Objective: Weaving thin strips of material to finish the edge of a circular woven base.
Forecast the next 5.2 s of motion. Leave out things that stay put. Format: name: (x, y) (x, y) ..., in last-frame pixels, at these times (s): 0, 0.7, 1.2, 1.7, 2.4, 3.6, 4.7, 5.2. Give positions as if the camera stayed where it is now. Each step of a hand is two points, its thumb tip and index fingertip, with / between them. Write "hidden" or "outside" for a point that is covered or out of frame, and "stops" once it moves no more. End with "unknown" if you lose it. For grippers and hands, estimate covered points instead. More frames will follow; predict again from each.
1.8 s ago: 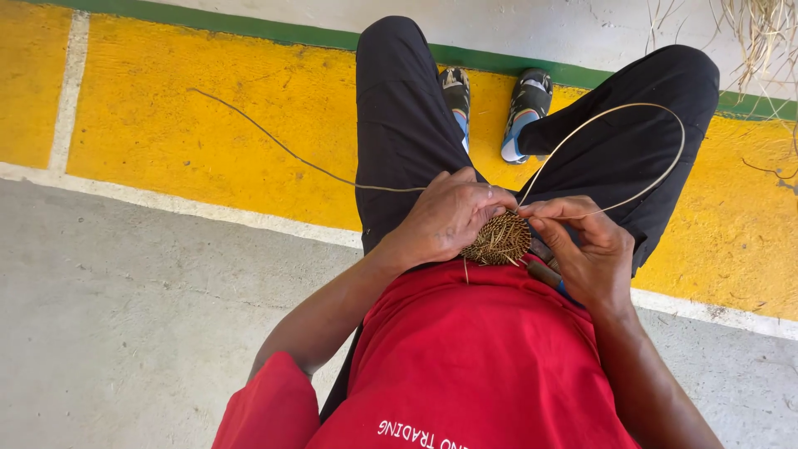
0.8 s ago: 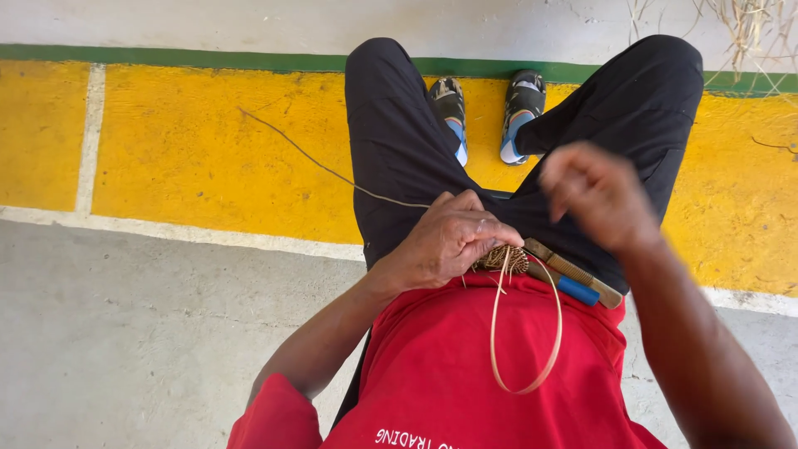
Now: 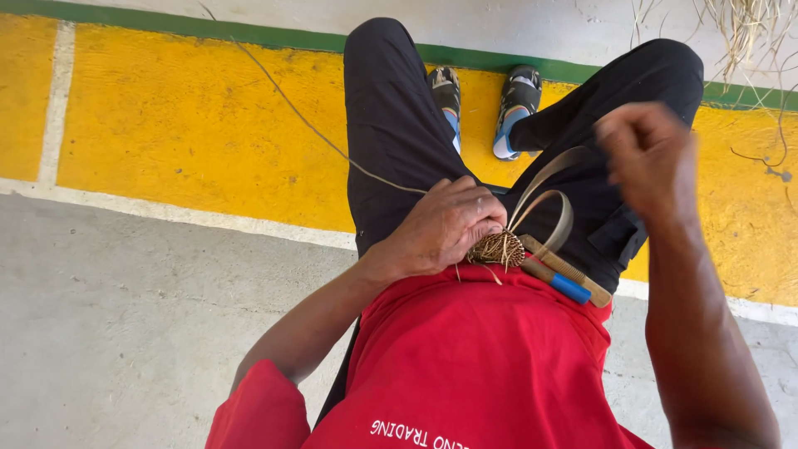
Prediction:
flat tan weaving strip: (559, 197) (535, 268) (586, 133) (604, 129) (635, 123) (535, 173) (636, 57) (629, 139)
left hand: (502, 231)/(498, 228) (497, 231)/(509, 226) (498, 240)/(519, 238) (504, 213)/(509, 214) (500, 211)/(513, 211) (501, 221)/(511, 221) (507, 209)/(517, 212) (502, 207)/(519, 208)
right hand: (589, 145)/(588, 148) (520, 236)/(520, 238) (644, 89)/(624, 113) unknown

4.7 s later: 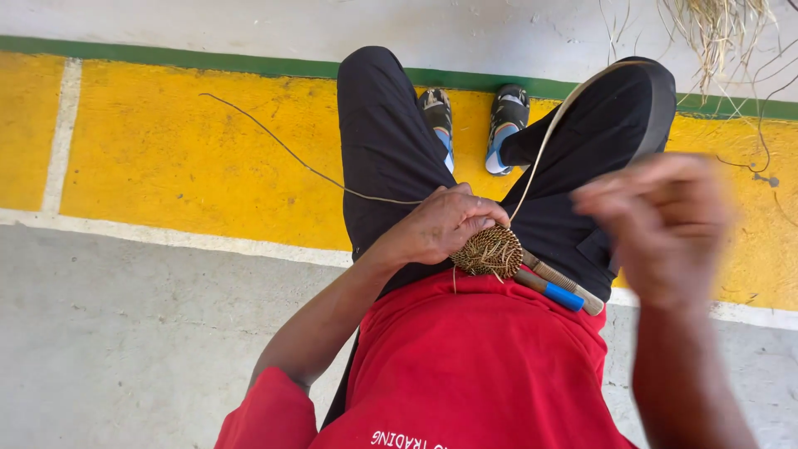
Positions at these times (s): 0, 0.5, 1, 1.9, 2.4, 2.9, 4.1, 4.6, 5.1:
round woven base: (487, 249) (486, 252) (482, 252) (491, 253) (492, 254) (496, 262) (492, 254) (500, 262) (497, 264)
flat tan weaving strip: (605, 72) (605, 149) (584, 197) (489, 278) (559, 246) (580, 160) (595, 186) (475, 304) (485, 332)
left hand: (495, 221)/(506, 223) (491, 219)/(507, 219) (493, 224)/(509, 221) (494, 230)/(504, 231) (496, 231)/(507, 231) (498, 234)/(507, 224) (501, 224)/(518, 222) (504, 243)/(516, 242) (503, 241)/(517, 241)
right hand: (633, 203)/(647, 190) (512, 237)/(511, 228) (513, 239)/(511, 227) (511, 210)/(507, 219) (522, 209)/(513, 210) (600, 136)/(586, 172) (518, 241)/(520, 231) (524, 234)/(520, 227) (519, 239)/(513, 235)

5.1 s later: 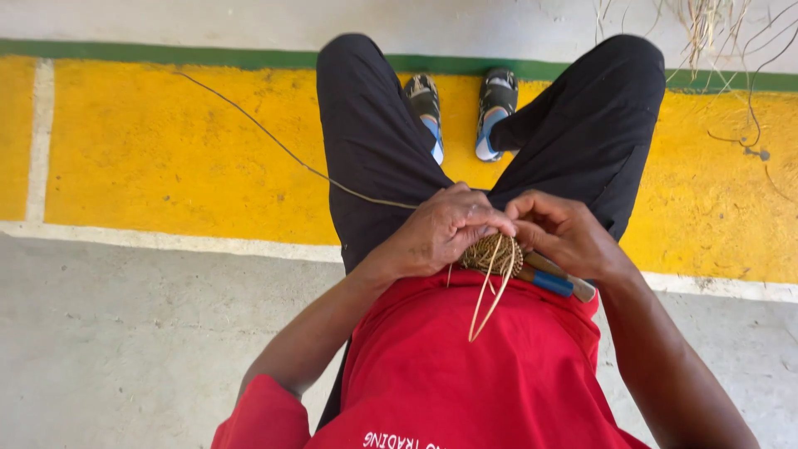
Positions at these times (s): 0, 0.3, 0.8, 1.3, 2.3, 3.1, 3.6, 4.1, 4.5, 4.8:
round woven base: (491, 253) (490, 253) (495, 250) (495, 243) (492, 244) (503, 264) (507, 252) (505, 254) (507, 258) (504, 261)
flat tan weaving strip: (481, 322) (530, 199) (553, 177) (608, 165) (600, 181) (509, 340) (552, 211) (538, 211) (533, 286) (560, 158)
left hand: (496, 230)/(511, 229) (495, 233)/(507, 235) (497, 232)/(511, 231) (497, 218)/(511, 219) (497, 220)/(514, 211) (480, 260)/(487, 253) (503, 237)/(514, 232) (506, 236)/(509, 234) (507, 241)/(522, 238) (510, 244)/(523, 240)
right hand: (513, 226)/(507, 222) (582, 149)/(577, 153) (579, 153)/(568, 173) (791, 204)/(785, 207) (513, 236)/(515, 225) (508, 255)/(499, 253) (606, 126)/(601, 138) (536, 202)/(550, 228) (524, 212)/(526, 222) (585, 128)/(567, 155)

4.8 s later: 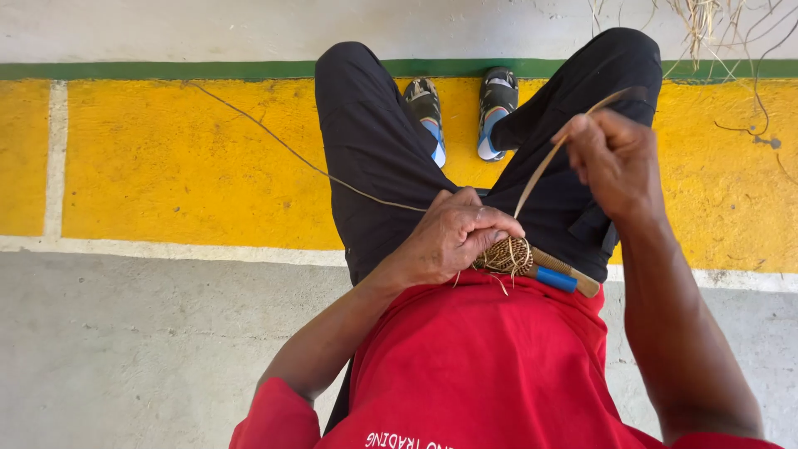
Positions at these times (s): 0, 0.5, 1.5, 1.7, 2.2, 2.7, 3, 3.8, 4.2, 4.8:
round woven base: (503, 254) (501, 252) (497, 246) (498, 244) (499, 243) (498, 244) (494, 253) (493, 242) (492, 246) (496, 239)
flat tan weaving strip: (555, 150) (553, 168) (592, 174) (600, 138) (599, 140) (594, 157) (582, 220) (548, 257) (516, 200) (581, 139)
left hand: (507, 238)/(520, 233) (506, 234)/(518, 235) (505, 213)/(512, 215) (503, 211)/(512, 214) (504, 213)/(513, 213) (503, 214)/(516, 211) (498, 228)/(515, 212) (476, 231)/(487, 222) (493, 228)/(495, 228) (495, 213)/(509, 204)
right hand: (577, 118)/(562, 146) (579, 138)/(570, 168) (688, 133)/(667, 139) outside/(782, 141) (532, 224)/(532, 217) (526, 222)/(526, 220) (524, 236)/(522, 220) (535, 190)/(521, 196) (545, 153)/(544, 179) (727, 226)/(693, 176)

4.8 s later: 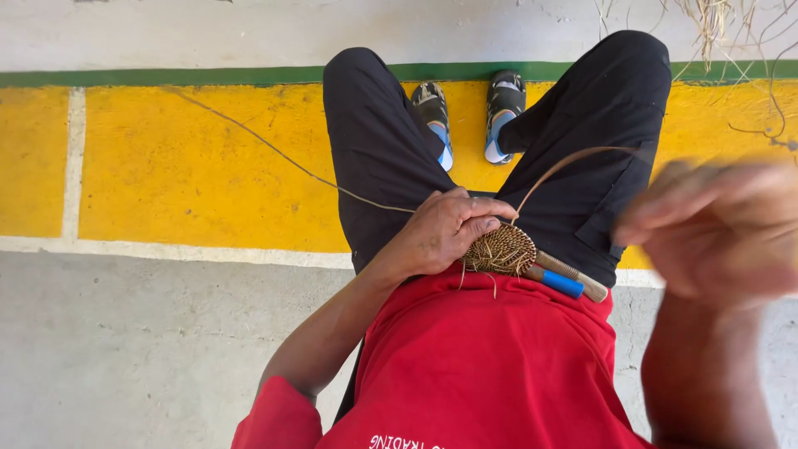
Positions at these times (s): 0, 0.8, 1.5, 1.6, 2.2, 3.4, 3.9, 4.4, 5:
round woven base: (500, 248) (493, 242) (473, 247) (470, 248) (467, 245) (473, 242) (474, 246) (463, 243) (462, 243)
flat tan weaving strip: (586, 151) (584, 161) (557, 315) (562, 318) (566, 302) (569, 203) (509, 178) (537, 126) (536, 172)
left hand: (499, 222)/(513, 213) (490, 208)/(501, 199) (452, 262)/(449, 247) (428, 271)/(420, 265) (444, 256)/(434, 245) (471, 217)/(480, 212) (475, 226)/(475, 221) (463, 214)/(478, 206) (467, 220)/(481, 210)
right hand: (734, 243)/(699, 191) (712, 139)/(722, 116) (500, 265)/(498, 247) (501, 272)/(496, 253) (501, 263)/(499, 247) (498, 235)/(496, 221) (513, 170)/(508, 191) (506, 223)/(513, 204) (492, 231)/(490, 225)

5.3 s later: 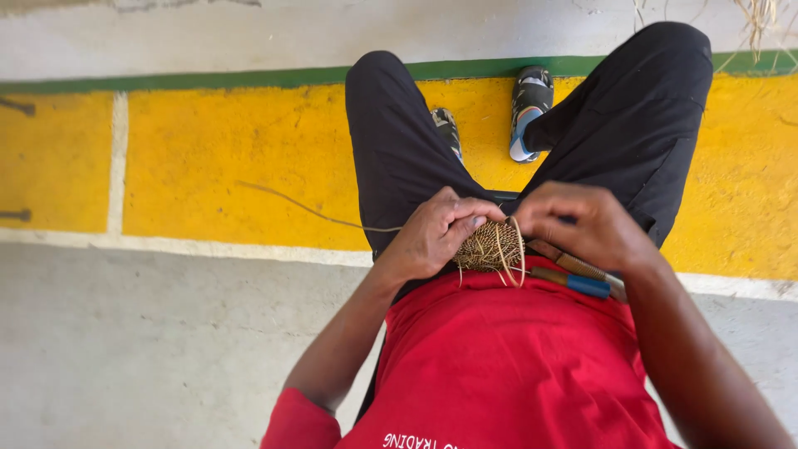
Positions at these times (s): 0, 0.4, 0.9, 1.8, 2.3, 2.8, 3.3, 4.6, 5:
flat tan weaving strip: (517, 268) (509, 266) (510, 245) (561, 144) (559, 168) (503, 280) (503, 247) (555, 157) (554, 167)
right hand: (524, 222)/(516, 210) (514, 180)/(513, 176) (520, 196)/(519, 208) (523, 233)/(521, 222) (509, 231)/(507, 225) (509, 224)/(505, 214) (509, 215)/(504, 207) (514, 228)/(514, 220) (514, 232)/(512, 223)

